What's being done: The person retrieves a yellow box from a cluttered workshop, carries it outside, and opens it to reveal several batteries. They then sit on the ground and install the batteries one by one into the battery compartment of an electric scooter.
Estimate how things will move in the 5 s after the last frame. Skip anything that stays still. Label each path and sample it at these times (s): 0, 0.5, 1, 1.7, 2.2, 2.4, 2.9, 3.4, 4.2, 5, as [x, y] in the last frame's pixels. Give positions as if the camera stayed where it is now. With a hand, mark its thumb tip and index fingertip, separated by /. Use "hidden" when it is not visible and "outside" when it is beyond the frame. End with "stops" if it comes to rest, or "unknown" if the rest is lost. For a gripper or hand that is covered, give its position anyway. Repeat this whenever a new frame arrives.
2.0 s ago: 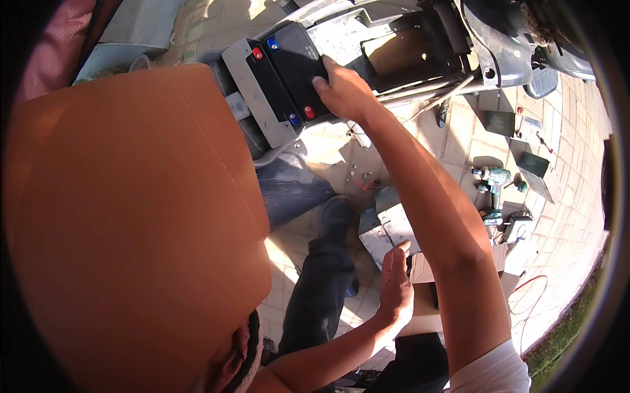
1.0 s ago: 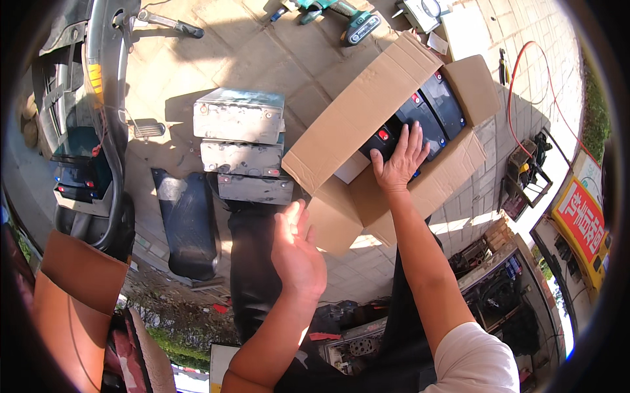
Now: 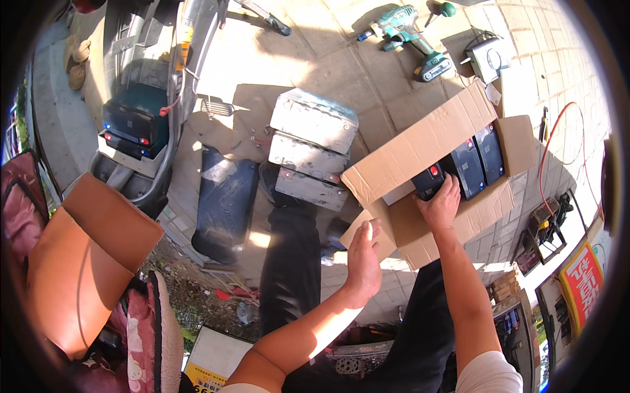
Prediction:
black battery with red and blue terminals: [429, 180] [435, 191] [153, 155] [118, 91] [131, 91] stops
black battery with red and blue terminals: [467, 167] [467, 167] hidden hidden hidden hidden [465, 161] [466, 157] [455, 165] [426, 168]
left hand: [364, 223]/[375, 219] [350, 211]/[367, 205] [286, 189]/[303, 174] [274, 191]/[296, 177] [279, 189]/[304, 175] [292, 196]/[310, 183] [336, 208]/[356, 199] [350, 208]/[360, 203] [381, 103]/[402, 102] [378, 68]/[374, 57]
right hand: [418, 195]/[446, 172] [432, 219]/[461, 183] [219, 217]/[213, 82] [131, 105]/[136, 51] [149, 94]/[155, 68] [174, 132]/[170, 107] [459, 174]/[475, 163] [452, 154]/[481, 143] [429, 170]/[466, 153] [418, 189]/[444, 162]

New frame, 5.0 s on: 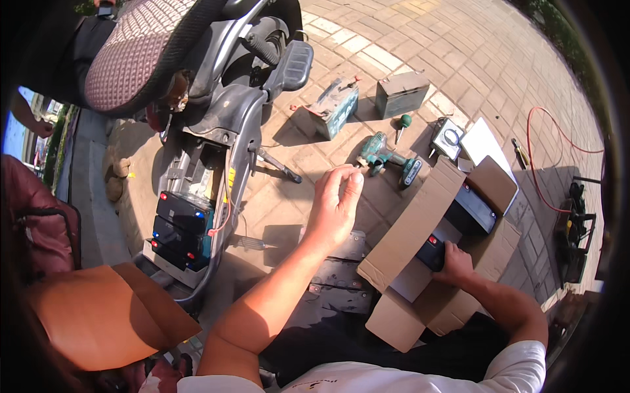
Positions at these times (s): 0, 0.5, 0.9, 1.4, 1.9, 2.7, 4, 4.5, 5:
black battery with red and blue terminals: [474, 209] [470, 207] [456, 222] [471, 201] [497, 238] [246, 226] [177, 173] [183, 184] [201, 178]
black battery with red and blue terminals: [433, 253] [440, 263] stops
small piece of brown cardboard: [204, 182] [204, 182] [204, 182] [204, 182] [226, 168] [151, 236] [166, 209] [173, 215] [179, 207]
left hand: [354, 175]/[353, 173] [355, 177]/[360, 176] [373, 216]/[369, 209] [322, 242]/[320, 238] [220, 177]/[217, 175] [154, 244]/[152, 237] [169, 215]/[173, 200] [172, 230]/[173, 213] [177, 221]/[181, 208]
right hand: [435, 274]/[448, 241] [452, 213]/[472, 183] [453, 234]/[467, 200] [469, 223]/[481, 189] [507, 262]/[521, 207] [295, 231]/[226, 185] [206, 157]/[174, 152] [196, 172]/[170, 174] [210, 169]/[185, 172]

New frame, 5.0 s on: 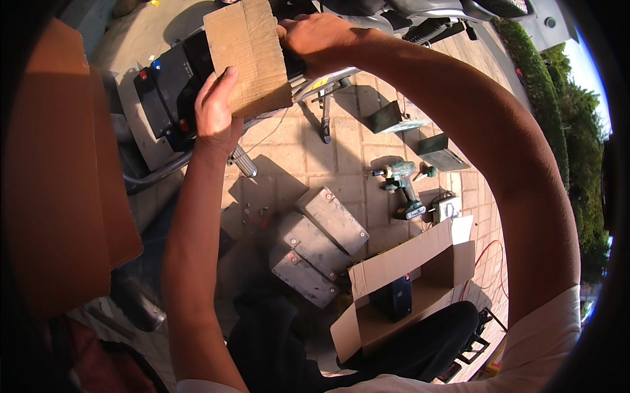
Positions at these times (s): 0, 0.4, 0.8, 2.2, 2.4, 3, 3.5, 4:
black battery with red and blue terminals: [293, 57] [272, 69] [275, 65] [295, 60] [280, 66] [278, 64] [288, 66] [290, 63]
small piece of brown cardboard: [247, 57] [206, 60] [202, 77] [353, 158] [353, 158] [353, 158] [353, 158] [343, 161]
left hand: [227, 68]/[238, 60] [184, 75]/[194, 62] [184, 92]/[192, 79] [267, 97]/[248, 48] [268, 95]/[252, 49] [269, 93]/[257, 48] [267, 110]/[248, 56] [296, 197]/[288, 172]
right hand: [312, 60]/[283, 35] [305, 69]/[272, 42] [306, 70]/[280, 38] [357, 118]/[360, 88] [314, 75]/[286, 29] [313, 79]/[285, 40] [346, 108]/[351, 107] [355, 172]/[360, 165]

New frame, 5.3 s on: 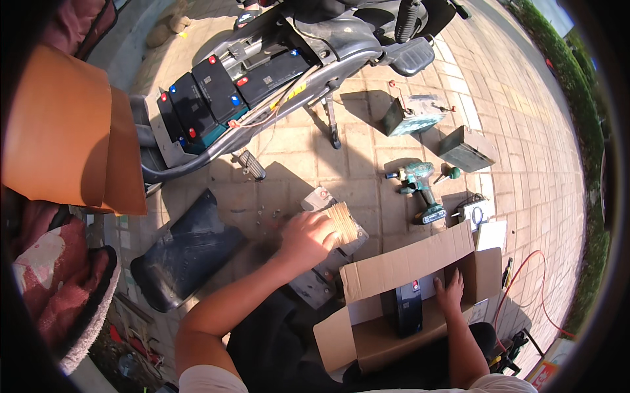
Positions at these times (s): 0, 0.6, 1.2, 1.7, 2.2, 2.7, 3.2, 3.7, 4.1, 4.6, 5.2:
black battery with red and blue terminals: [406, 309] [406, 309] [409, 296] [442, 317] [335, 204] [304, 219] [265, 77] [238, 36] [257, 36] [254, 37] [243, 40]
small piece of brown cardboard: [337, 225] [330, 226] [337, 226] [322, 233] stops
left hand: [334, 234]/[332, 223] [328, 236]/[329, 225] [356, 242]/[355, 232] [399, 289]/[404, 265] [290, 159]/[327, 159] [291, 165]/[328, 175] [200, 86]/[239, 61] [211, 55]/[255, 38] [228, 59]/[270, 50] [264, 64]/[227, 23] [256, 60]/[227, 38]
right hand: [435, 283]/[456, 271] [425, 289]/[439, 281] [395, 310]/[424, 288] [447, 349]/[478, 298] [389, 255]/[405, 166] [324, 219]/[302, 209] [306, 49]/[262, 11] [277, 33]/[243, 3] [290, 41]/[264, 5] [297, 38]/[268, 7] [288, 30]/[257, 14]

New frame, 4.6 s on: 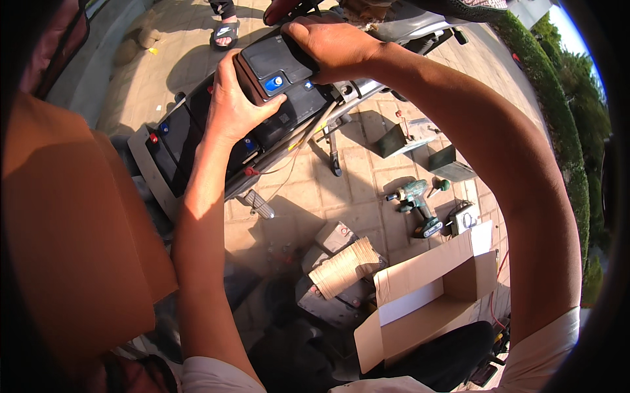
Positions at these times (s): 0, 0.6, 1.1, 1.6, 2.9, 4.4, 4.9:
black battery with red and blue terminals: [275, 67] [256, 68] [254, 80] [254, 83] [249, 79] [262, 84] [262, 84]
left hand: [284, 100]/[240, 46] [271, 94]/[233, 63] [257, 107]/[227, 70] [255, 110]/[228, 73] [252, 102]/[224, 70] [254, 114]/[241, 85] [300, 201]/[292, 180]
right hand: [319, 70]/[287, 29] [307, 59]/[271, 36] [293, 78]/[264, 55] [293, 86]/[263, 57] [289, 85]/[269, 69] [334, 96]/[333, 77] [359, 254]/[364, 240]

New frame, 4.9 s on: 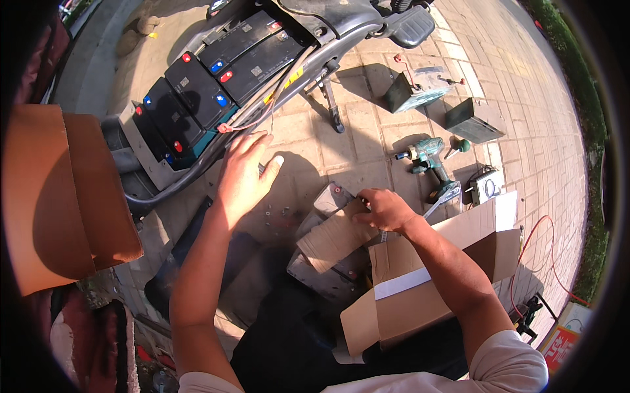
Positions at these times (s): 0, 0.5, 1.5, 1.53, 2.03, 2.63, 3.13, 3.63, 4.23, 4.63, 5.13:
small piece of brown cardboard: [337, 236] [343, 236] [232, 42] [240, 41] [235, 45] [225, 56] [233, 50] [239, 51] [236, 57] [237, 58] [234, 63]
left hand: [278, 158]/[268, 136] [298, 45]/[296, 37] [193, 56]/[184, 48] [177, 55]/[169, 50] [226, 69]/[215, 42] [247, 54]/[227, 29] [231, 36]/[239, 21] [240, 37]/[244, 14] [241, 44]/[241, 17] [248, 45]/[243, 17] [246, 45]/[241, 17]
right hand: [356, 219]/[364, 203] [355, 219]/[364, 206] [273, 27]/[267, 17] [272, 29]/[266, 19] [276, 26]/[265, 22] [258, 41]/[262, 43] [261, 29]/[256, 27] [265, 33]/[256, 31] [275, 33]/[275, 31] [273, 51]/[266, 36] [248, 76]/[254, 50]

